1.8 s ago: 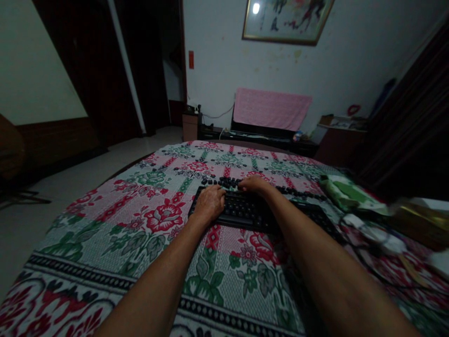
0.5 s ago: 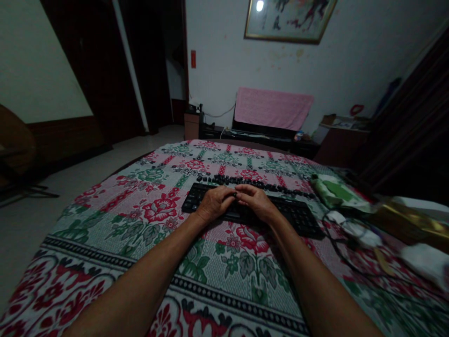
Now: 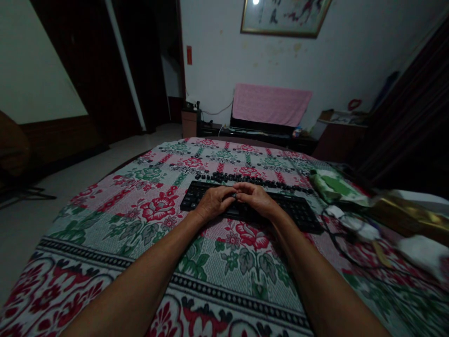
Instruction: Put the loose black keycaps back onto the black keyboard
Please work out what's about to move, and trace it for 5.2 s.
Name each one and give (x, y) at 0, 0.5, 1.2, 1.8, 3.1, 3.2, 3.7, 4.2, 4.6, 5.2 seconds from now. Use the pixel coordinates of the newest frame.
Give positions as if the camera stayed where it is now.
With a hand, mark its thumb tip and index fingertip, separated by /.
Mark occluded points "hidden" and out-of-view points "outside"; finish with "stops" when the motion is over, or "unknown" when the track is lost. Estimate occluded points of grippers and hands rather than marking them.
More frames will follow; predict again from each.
black keycap: (234, 195) (235, 196) (232, 190) (233, 185) (230, 194) (230, 194) (231, 194) (230, 194) (230, 194) hidden
left hand: (234, 199)/(239, 193) (234, 199)/(237, 194) (231, 194)/(233, 189) (230, 188)/(234, 183) (229, 195)/(230, 196) (229, 196)/(231, 196) (228, 194)/(230, 196) (228, 193)/(227, 199) (227, 192)/(227, 195) (212, 186)/(214, 188)
right hand: (238, 196)/(234, 188) (238, 197)/(234, 191) (235, 195)/(232, 190) (236, 188)/(233, 185) (233, 197)/(231, 194) (233, 197)/(231, 194) (235, 195)/(232, 196) (234, 194)/(232, 197) (234, 193)/(233, 197) (234, 181)/(229, 177)

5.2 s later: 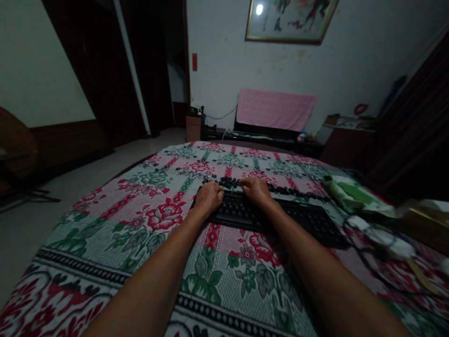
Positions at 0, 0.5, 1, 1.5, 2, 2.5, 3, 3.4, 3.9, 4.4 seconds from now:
black keycap: hidden hidden hidden hidden (238, 183) (237, 188) (238, 195) (237, 196) (250, 191) (248, 196)
left hand: (222, 193)/(223, 194) (222, 192)/(224, 193) (222, 192)/(223, 193) (222, 192)/(223, 193) (231, 193)/(234, 186) (236, 191)/(236, 191) (237, 195)/(239, 194) (236, 196)/(238, 195) (233, 193)/(237, 191) (233, 199)/(238, 197)
right hand: (245, 187)/(239, 183) (239, 184)/(233, 181) (238, 185)/(233, 186) (237, 186)/(234, 187) (240, 183)/(238, 184) (240, 191)/(237, 189) (242, 199)/(238, 192) (241, 200)/(235, 196) (254, 193)/(250, 190) (252, 201)/(248, 198)

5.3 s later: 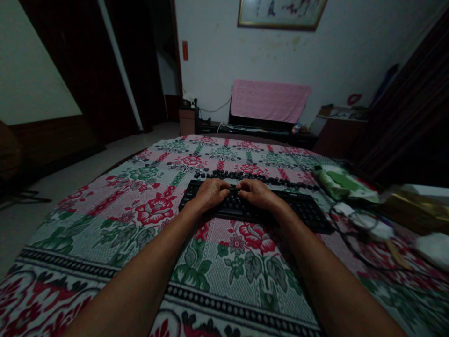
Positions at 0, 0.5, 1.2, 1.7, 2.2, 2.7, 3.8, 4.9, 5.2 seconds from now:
black keycap: (237, 189) (237, 186) (239, 194) (238, 194) (228, 189) (228, 190) (227, 192) stops
left hand: (228, 191)/(232, 189) (230, 182)/(229, 182) (230, 184)/(229, 184) (229, 186)/(229, 185) (226, 188)/(228, 186) (225, 189)/(229, 187) (224, 195)/(226, 192) stops
right hand: (241, 193)/(238, 190) (239, 190)/(235, 185) (241, 196)/(238, 196) (241, 195)/(237, 195) (233, 192)/(228, 188) (230, 193)/(227, 190) (232, 192)/(227, 192) stops

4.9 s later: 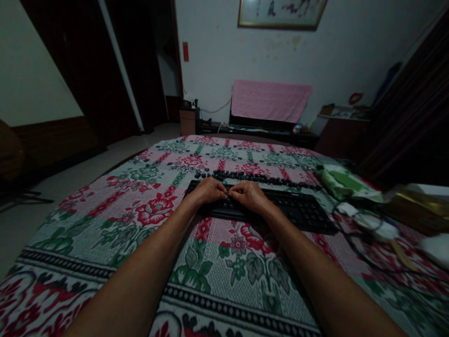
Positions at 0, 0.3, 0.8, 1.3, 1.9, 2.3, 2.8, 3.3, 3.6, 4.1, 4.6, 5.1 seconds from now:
black keycap: (228, 194) (228, 194) (227, 193) (227, 192) (227, 193) (229, 195) (228, 195) (228, 192) (230, 190) (232, 184) stops
left hand: (225, 197)/(226, 193) (226, 196)/(226, 193) (224, 196)/(224, 194) (224, 197)/(225, 193) (225, 197)/(226, 193) (226, 197)/(226, 194) (225, 198)/(226, 194) (225, 197)/(226, 194) (225, 197)/(226, 194) (228, 188)/(229, 185) (230, 185)/(231, 184) (228, 183)/(229, 183)
right hand: (232, 193)/(229, 195) (233, 193)/(229, 194) (231, 193)/(227, 194) (231, 194)/(228, 194) (233, 194)/(228, 195) (232, 194)/(229, 195) (232, 194)/(229, 195) (233, 192)/(228, 194) (238, 192)/(230, 191) (236, 184)/(232, 187) (237, 182)/(231, 179) (233, 187)/(230, 181)

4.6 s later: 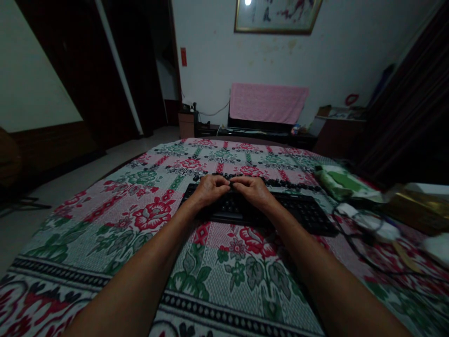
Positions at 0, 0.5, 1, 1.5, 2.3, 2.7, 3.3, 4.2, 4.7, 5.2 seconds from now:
black keycap: (231, 184) (228, 186) (226, 193) stops
left hand: (228, 188)/(229, 187) (227, 185)/(227, 186) (223, 197)/(226, 193) (224, 198)/(226, 195) (223, 201)/(224, 197) stops
right hand: (235, 184)/(229, 181) (231, 189)/(228, 184) (230, 195)/(226, 192) (231, 195)/(226, 193) (230, 198)/(225, 196) (229, 198)/(226, 196) (230, 198)/(226, 196) (230, 198)/(226, 197) stops

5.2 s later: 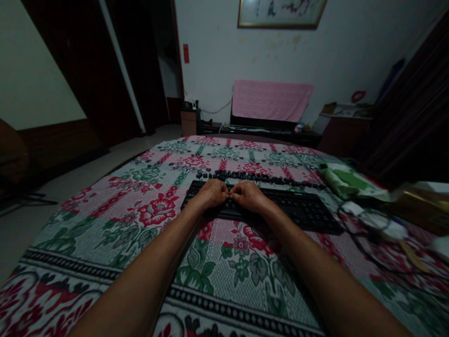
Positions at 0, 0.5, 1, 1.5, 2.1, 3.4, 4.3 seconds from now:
left hand: (226, 195)/(227, 196) (226, 197)/(228, 196) (226, 196)/(228, 195) (221, 191)/(225, 188) (221, 188)/(223, 186) (226, 195)/(228, 194) (227, 195)/(227, 196)

